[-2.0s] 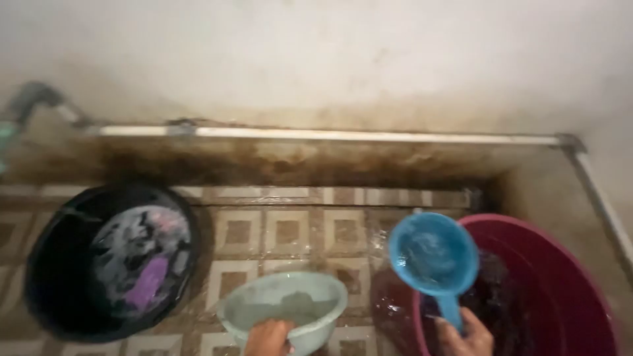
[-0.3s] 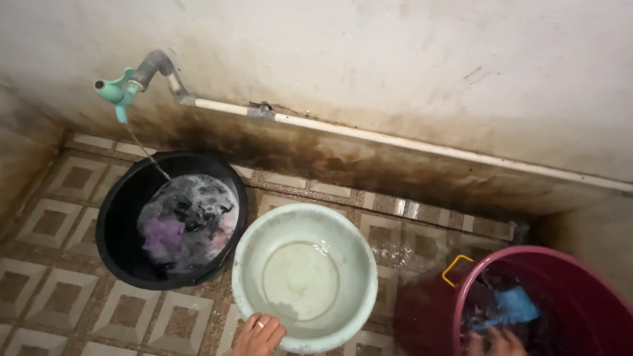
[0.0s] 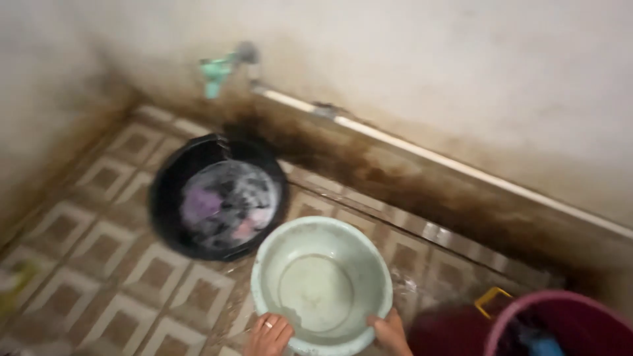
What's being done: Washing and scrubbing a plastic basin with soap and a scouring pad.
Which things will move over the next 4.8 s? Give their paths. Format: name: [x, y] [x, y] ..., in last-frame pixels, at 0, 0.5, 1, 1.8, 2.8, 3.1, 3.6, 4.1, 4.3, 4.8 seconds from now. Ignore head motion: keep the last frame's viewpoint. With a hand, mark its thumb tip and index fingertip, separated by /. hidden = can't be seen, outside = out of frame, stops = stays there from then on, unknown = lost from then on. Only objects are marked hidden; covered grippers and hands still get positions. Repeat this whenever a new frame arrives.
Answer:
pale green plastic basin: [321, 285] [214, 294] [164, 291] [139, 268] [103, 295] stops
cream soap bottle: hidden [115, 301] [115, 301] [131, 318] [175, 203] [170, 195] [167, 170] [176, 192] stops
black pump cap with tube: hidden [98, 302] [98, 302] [99, 317] [121, 236] [143, 250] [118, 282] [131, 261] [139, 255] [139, 257]
left hand: [288, 335]/[288, 327] [176, 347]/[174, 337] [113, 355]/outside [54, 329]/[43, 333] [89, 286]/[66, 270] [98, 280]/[105, 279] [76, 301]/[84, 305] [91, 295]/[83, 293] [92, 293]/[89, 288] [91, 295]/[88, 290]
right hand: [370, 308]/[375, 299] [267, 301]/[272, 282] [198, 293]/[209, 275] [165, 258]/[158, 230] [118, 257]/[89, 244] [112, 247]/[83, 254] [111, 239]/[79, 247] [127, 250]/[101, 260] [118, 261]/[99, 261] [122, 261]/[102, 262]

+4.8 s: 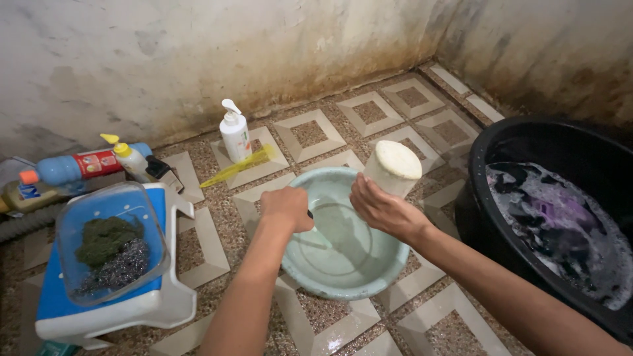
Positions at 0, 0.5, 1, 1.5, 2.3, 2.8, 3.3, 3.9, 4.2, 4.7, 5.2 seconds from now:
cream soap bottle: [390, 176] [397, 174] [385, 168] [381, 167] [380, 214] [375, 205] [333, 207] [302, 210] [278, 191] [204, 214] [169, 236]
black pump cap with tube: [308, 214] [306, 214] [309, 213] [309, 216] [273, 187] [244, 189] [295, 195] [266, 146] [252, 122] [140, 181] [50, 218]
left hand: [302, 222]/[298, 211] [300, 222]/[296, 212] [304, 223]/[299, 213] [305, 226]/[301, 216] [283, 200]/[273, 188] [252, 190]/[252, 189] [291, 204]/[299, 189] [281, 142]/[287, 142] [222, 160]/[216, 146] [218, 194]/[210, 186] [114, 259]/[124, 228]
right hand: [373, 206]/[354, 188] [380, 201]/[360, 184] [377, 192]/[347, 179] [375, 199]/[352, 194] [386, 232]/[385, 209] [379, 225]/[374, 195] [344, 232]/[335, 189] [303, 223]/[310, 181] [276, 212]/[282, 167] [215, 238]/[211, 192] [203, 239]/[219, 190]

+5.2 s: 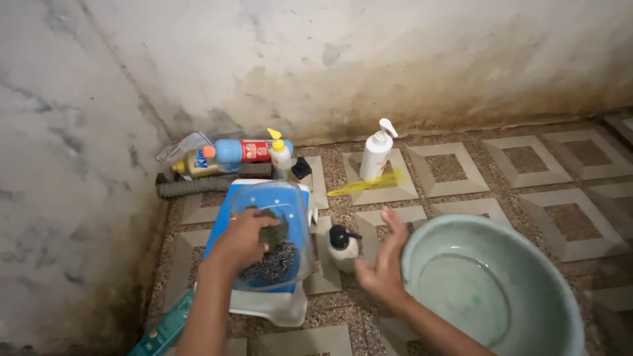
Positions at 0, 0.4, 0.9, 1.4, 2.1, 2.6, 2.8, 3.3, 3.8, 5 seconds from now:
pale green plastic basin: [490, 292] [490, 292] [490, 292] [490, 292] outside outside outside outside outside outside
steel wool scourer: [272, 263] [267, 267] [344, 259] [453, 284] outside outside outside outside outside outside
dark green scouring pad: [269, 229] [271, 225] [279, 222] [254, 231] hidden hidden hidden hidden hidden hidden
left hand: [265, 249]/[278, 223] [266, 238]/[268, 224] [264, 233]/[268, 223] [371, 252]/[355, 243] [516, 265]/[504, 257] outside outside outside outside outside
right hand: [342, 259]/[376, 218] [273, 269]/[274, 244] [358, 246]/[346, 230] [456, 281]/[468, 280] outside outside outside outside outside outside

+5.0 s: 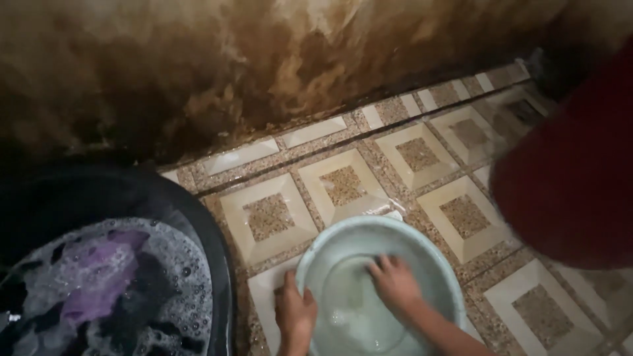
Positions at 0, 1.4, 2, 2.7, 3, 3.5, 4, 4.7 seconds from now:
pale green plastic basin: [380, 297] [375, 286] [376, 287] [377, 288] [385, 297] [386, 310] [382, 309] [383, 325]
steel wool scourer: [376, 265] [317, 281] [328, 311] [355, 330] [392, 289] [357, 353] [344, 273] [326, 321]
left hand: [308, 290]/[295, 272] [301, 293]/[286, 268] [302, 291]/[287, 271] [302, 289]/[288, 254] [305, 287]/[299, 252] [314, 265]/[326, 233] outside/[286, 338] [312, 291]/[306, 265]
right hand: [374, 283]/[367, 271] [329, 275]/[326, 268] [331, 313]/[330, 310] [372, 339]/[369, 333] [400, 318]/[396, 310] outside/[355, 347] [341, 279]/[342, 273] [332, 327]/[333, 324]

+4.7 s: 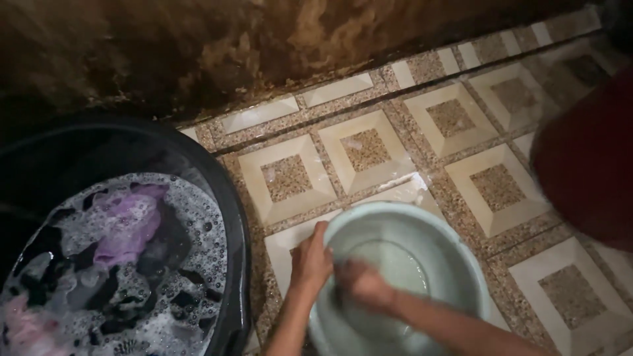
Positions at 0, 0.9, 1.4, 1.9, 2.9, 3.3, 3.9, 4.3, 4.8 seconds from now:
pale green plastic basin: [399, 287] [404, 274] [401, 276] [400, 275] [405, 270] [412, 272] [402, 268] stops
steel wool scourer: [342, 280] [412, 283] [392, 304] [423, 276] [354, 243] [369, 267] [359, 285] [355, 275] [368, 300]
left hand: [329, 250]/[324, 225] [328, 250]/[319, 221] [326, 247]/[316, 217] [327, 248]/[318, 219] [336, 288]/[314, 263] [338, 282]/[318, 258] [332, 279]/[313, 256] [328, 282]/[308, 259] [329, 270]/[310, 257]
right hand: [348, 286]/[349, 283] [410, 292]/[411, 291] [393, 313]/[388, 306] [418, 301]/[418, 296] [366, 256]/[360, 247] [380, 281]/[375, 274] [376, 281]/[369, 271] [366, 275]/[363, 267] [371, 297]/[372, 291]

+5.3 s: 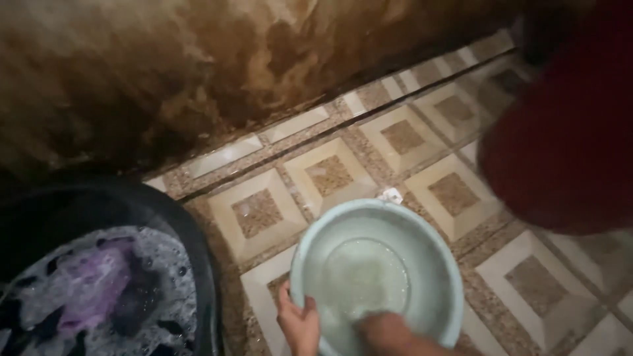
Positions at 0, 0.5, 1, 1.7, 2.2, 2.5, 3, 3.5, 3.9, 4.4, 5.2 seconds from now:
pale green plastic basin: [377, 282] [349, 272] [341, 266] [343, 267] [343, 268] [348, 261] [360, 263] [385, 256] [371, 258] [368, 258] [385, 251]
steel wool scourer: [364, 327] [359, 261] [357, 261] [310, 296] [327, 287] [305, 304] [336, 298] [365, 293] [387, 289] [359, 302] [344, 299]
left hand: [311, 296]/[294, 279] [292, 281]/[287, 245] [285, 295]/[276, 271] [286, 301]/[276, 276] [289, 300]/[279, 271] [289, 295]/[280, 269] [307, 290]/[303, 250] [350, 242]/[363, 213] [334, 292]/[307, 251] [319, 302]/[308, 293] [327, 281]/[326, 241]
right hand: [374, 318]/[374, 308] [350, 267]/[348, 255] [351, 297]/[338, 278] [313, 298]/[311, 294] [317, 295]/[312, 284] [298, 313]/[298, 303] [318, 325]/[316, 305] [335, 330]/[335, 306] [379, 310]/[380, 298] [360, 310]/[354, 299] [346, 297]/[338, 285]

